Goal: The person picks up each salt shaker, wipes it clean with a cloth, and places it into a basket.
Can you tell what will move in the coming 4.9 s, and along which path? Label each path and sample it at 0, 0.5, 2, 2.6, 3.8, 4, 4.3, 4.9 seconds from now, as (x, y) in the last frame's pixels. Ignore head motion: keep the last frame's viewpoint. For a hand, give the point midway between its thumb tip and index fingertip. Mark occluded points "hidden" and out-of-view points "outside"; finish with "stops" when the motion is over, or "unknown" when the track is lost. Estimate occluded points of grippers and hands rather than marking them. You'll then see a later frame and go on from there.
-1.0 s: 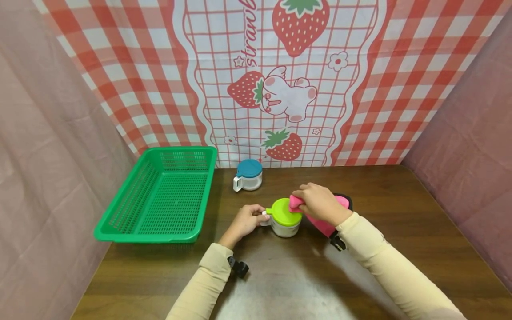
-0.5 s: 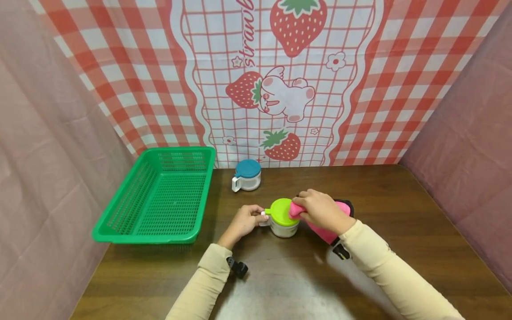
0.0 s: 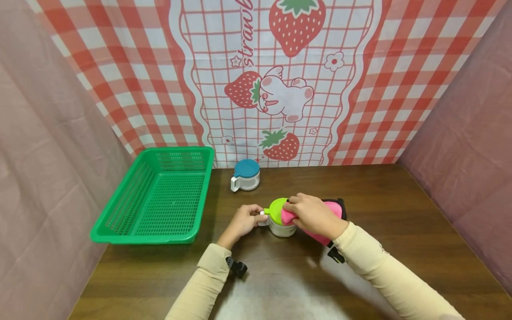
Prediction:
pink cloth with black trim: (317, 224) (315, 211) (315, 219) (322, 228) (305, 229) (300, 224) (300, 220) (311, 218)
right hand: (293, 214) (281, 213) (294, 198) (299, 207) (281, 210) (279, 206) (280, 202) (291, 199)

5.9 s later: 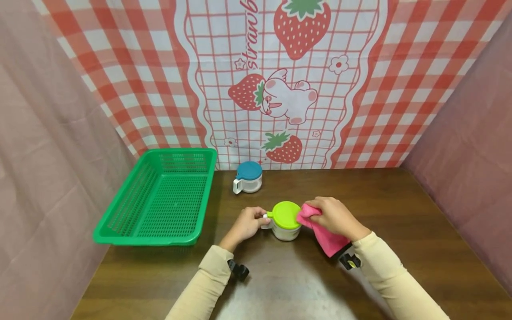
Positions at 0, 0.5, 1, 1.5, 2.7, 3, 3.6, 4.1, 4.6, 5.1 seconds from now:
salt shaker with lime green lid: (286, 220) (285, 218) (283, 217) (281, 214) (266, 192) (258, 185) (243, 173) (221, 163) (203, 157) (189, 156)
pink cloth with black trim: (327, 234) (331, 238) (332, 241) (333, 243) (335, 246) (337, 245) (340, 246) stops
left hand: (274, 218) (273, 216) (270, 216) (268, 214) (252, 193) (245, 187) (231, 175) (211, 167) (193, 161) (180, 161)
right hand: (311, 211) (316, 216) (314, 219) (315, 221) (319, 221) stops

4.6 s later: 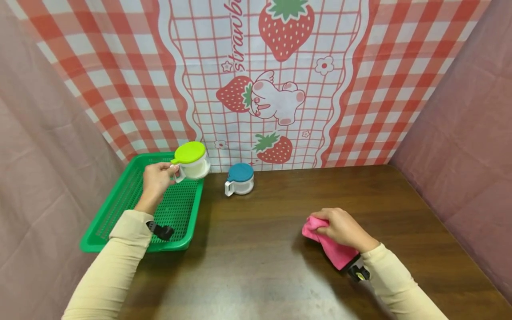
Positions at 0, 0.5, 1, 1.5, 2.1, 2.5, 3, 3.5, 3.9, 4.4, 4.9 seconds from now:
salt shaker with lime green lid: (192, 160) (178, 159) (168, 165) (164, 168) (159, 175) (157, 177) (155, 179) stops
left hand: (183, 165) (170, 165) (161, 171) (158, 174) (154, 179) (151, 181) (149, 185) (147, 186) (146, 176) (161, 160) (185, 152)

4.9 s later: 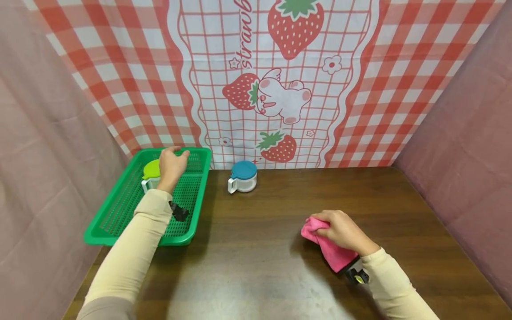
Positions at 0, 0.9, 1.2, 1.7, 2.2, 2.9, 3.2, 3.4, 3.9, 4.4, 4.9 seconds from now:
salt shaker with blue lid: (244, 176) (244, 176) (244, 176) (244, 176) (244, 176) (245, 176) (244, 176) (244, 176) (245, 178) (249, 183) (258, 193)
left hand: (190, 149) (217, 156) (226, 159) (235, 166) (235, 174) (237, 178) (239, 178) (240, 178) (240, 180) (243, 186) (251, 195)

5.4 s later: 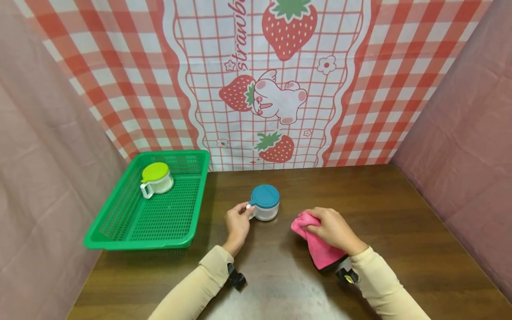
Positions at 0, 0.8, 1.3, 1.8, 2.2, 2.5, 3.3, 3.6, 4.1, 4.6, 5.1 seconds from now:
pink cloth with black trim: (318, 243) (314, 241) (308, 241) (301, 239) (295, 240) (290, 240) (275, 243) (274, 244) (285, 242) (288, 239) (280, 243)
left hand: (258, 204) (261, 208) (262, 210) stops
right hand: (306, 223) (305, 218) (301, 217) (293, 217) (286, 216) (283, 218) (277, 222) (276, 222) (288, 219) (284, 216) (278, 221)

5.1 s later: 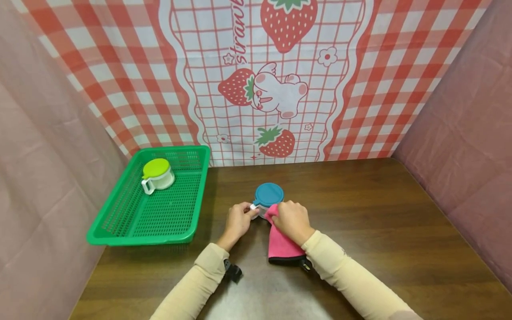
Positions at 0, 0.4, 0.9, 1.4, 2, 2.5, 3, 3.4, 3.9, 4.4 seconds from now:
pink cloth with black trim: (282, 238) (279, 240) (281, 239) (296, 232) (288, 239) (289, 235) (301, 222) (298, 227) (289, 234) (270, 239)
right hand: (279, 216) (279, 218) (278, 216) (296, 208) (287, 218) (286, 215) (300, 204) (298, 209) (290, 213) (273, 217)

